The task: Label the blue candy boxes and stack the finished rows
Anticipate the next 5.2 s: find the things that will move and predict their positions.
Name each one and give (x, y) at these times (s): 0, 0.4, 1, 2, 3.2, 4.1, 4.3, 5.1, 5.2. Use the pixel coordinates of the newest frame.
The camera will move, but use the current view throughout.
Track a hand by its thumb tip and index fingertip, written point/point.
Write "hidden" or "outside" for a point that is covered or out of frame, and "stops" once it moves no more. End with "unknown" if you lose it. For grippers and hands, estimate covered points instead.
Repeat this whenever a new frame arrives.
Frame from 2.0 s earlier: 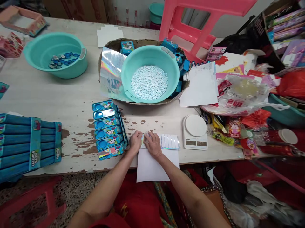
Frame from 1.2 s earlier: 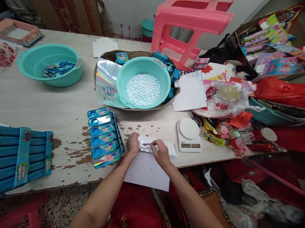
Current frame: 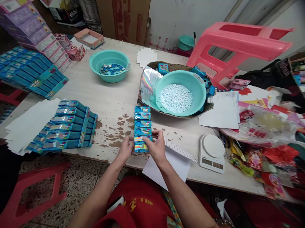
holographic label sheet with white backing: (168, 163) (168, 163) (174, 166) (182, 169) (174, 161) (196, 188) (184, 178) (201, 203) (203, 208)
holographic label strip: hidden hidden hidden (181, 151) (144, 129) stops
left hand: (136, 140)/(134, 141) (144, 164)/(144, 167) (161, 144)/(162, 146) (180, 152)/(179, 157) (126, 140)/(127, 134) (176, 155)/(176, 154) (180, 161)/(178, 156) (184, 200)/(177, 175) (185, 205)/(177, 179)
right hand: (146, 138)/(152, 133) (167, 140)/(172, 134) (164, 148)/(169, 140) (188, 152)/(186, 152) (171, 138)/(169, 139) outside/(203, 227) outside (232, 210)/(230, 191) (242, 217)/(234, 194)

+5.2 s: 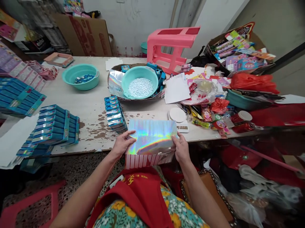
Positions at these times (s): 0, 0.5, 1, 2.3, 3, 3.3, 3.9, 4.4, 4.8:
holographic label sheet with white backing: (151, 141) (156, 149) (151, 151) (140, 137) (141, 138) (142, 138) (124, 126) stops
holographic label strip: hidden hidden hidden hidden hidden (153, 129) (139, 110) (107, 107) (108, 107)
left hand: (137, 140)/(135, 132) (135, 146)/(136, 143) (144, 153)/(143, 157) (126, 132)/(128, 133) (150, 125)/(150, 129) (150, 125)/(150, 128) (135, 109)/(135, 115) (102, 105)/(100, 112) (103, 104)/(99, 111)
right hand: (172, 136)/(174, 130) (178, 145)/(180, 136) (144, 155)/(144, 151) (151, 127)/(149, 127) (154, 130)/(152, 124) (155, 130)/(153, 129) (139, 105)/(141, 107) (109, 103)/(109, 104) (108, 103)/(109, 104)

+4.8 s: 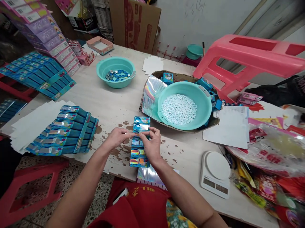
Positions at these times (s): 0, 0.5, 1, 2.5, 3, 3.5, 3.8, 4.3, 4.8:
holographic label strip: hidden hidden hidden (179, 174) (191, 176) (139, 126) stops
left hand: (135, 134)/(127, 141) (130, 131)/(125, 139) (131, 133)/(127, 139) (176, 170)/(173, 173) (193, 177)/(191, 181) (134, 126)/(134, 126) (136, 127)/(135, 126) unknown
right hand: (141, 134)/(141, 134) (142, 135)/(139, 136) (143, 133)/(143, 135) (182, 182)/(178, 179) (199, 177)/(199, 179) (144, 127)/(144, 128) (144, 126)/(147, 122) (173, 158)/(173, 154) (176, 178)/(177, 169)

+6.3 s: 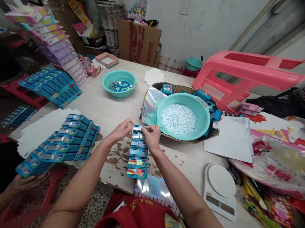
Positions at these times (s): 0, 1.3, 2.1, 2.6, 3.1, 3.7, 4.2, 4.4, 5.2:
holographic label sheet with white backing: (155, 191) (155, 191) (160, 190) (158, 189) (163, 196) (154, 192) (154, 192) (154, 192) (158, 190)
row of blue candy boxes: (138, 152) (117, 153) (107, 150) stops
holographic label strip: (138, 127) (110, 133) stops
holographic label strip: hidden hidden hidden hidden (174, 186) (137, 167) stops
left hand: (132, 128)/(134, 127) (103, 143)/(115, 138) (166, 188)/(168, 183) (166, 178)/(165, 181) (175, 187)/(178, 183) (130, 168)/(131, 167) unknown
right hand: (144, 127)/(144, 129) (119, 152)/(131, 141) (176, 178)/(174, 175) (170, 194)/(168, 185) (179, 189)/(181, 191) (140, 166)/(140, 168) (144, 165)/(148, 165) (159, 174)/(161, 170) (169, 193)/(166, 190)

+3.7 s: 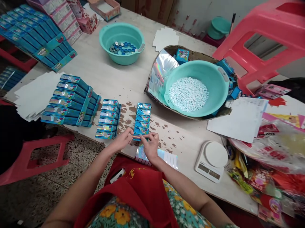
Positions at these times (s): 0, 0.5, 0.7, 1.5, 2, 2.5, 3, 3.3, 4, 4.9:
holographic label strip: hidden hidden hidden (165, 153) (159, 143) (139, 129) (141, 129) stops
right hand: (142, 135)/(143, 137) (146, 135)/(150, 135) (160, 144)/(162, 141) (167, 159)/(165, 157) (163, 142)/(163, 144) (142, 129)/(143, 130) (153, 128)/(156, 127) (159, 157)/(164, 154) (165, 157)/(165, 158) (143, 121)/(144, 123)

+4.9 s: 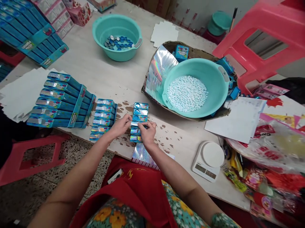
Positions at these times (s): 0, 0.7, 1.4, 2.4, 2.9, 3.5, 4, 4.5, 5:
holographic label sheet with white backing: (149, 158) (149, 158) (153, 163) (155, 160) (149, 158) (149, 158) (149, 159) (156, 164) (156, 160)
holographic label strip: hidden hidden hidden (161, 152) (142, 128) (137, 118) (141, 118) stops
left hand: (132, 122)/(132, 122) (130, 140)/(127, 142) (150, 154)/(151, 152) (157, 146)/(159, 147) (139, 129)/(140, 129) (132, 117)/(132, 115) (136, 147)/(134, 149) (147, 155)/(148, 151) (150, 147)/(148, 150)
right hand: (140, 123)/(141, 125) (155, 138)/(158, 137) (155, 160)/(158, 154) (164, 153)/(166, 155) (147, 129)/(147, 130) (142, 117)/(146, 117) (153, 155)/(156, 151) (153, 157)/(155, 155) (153, 158)/(150, 152)

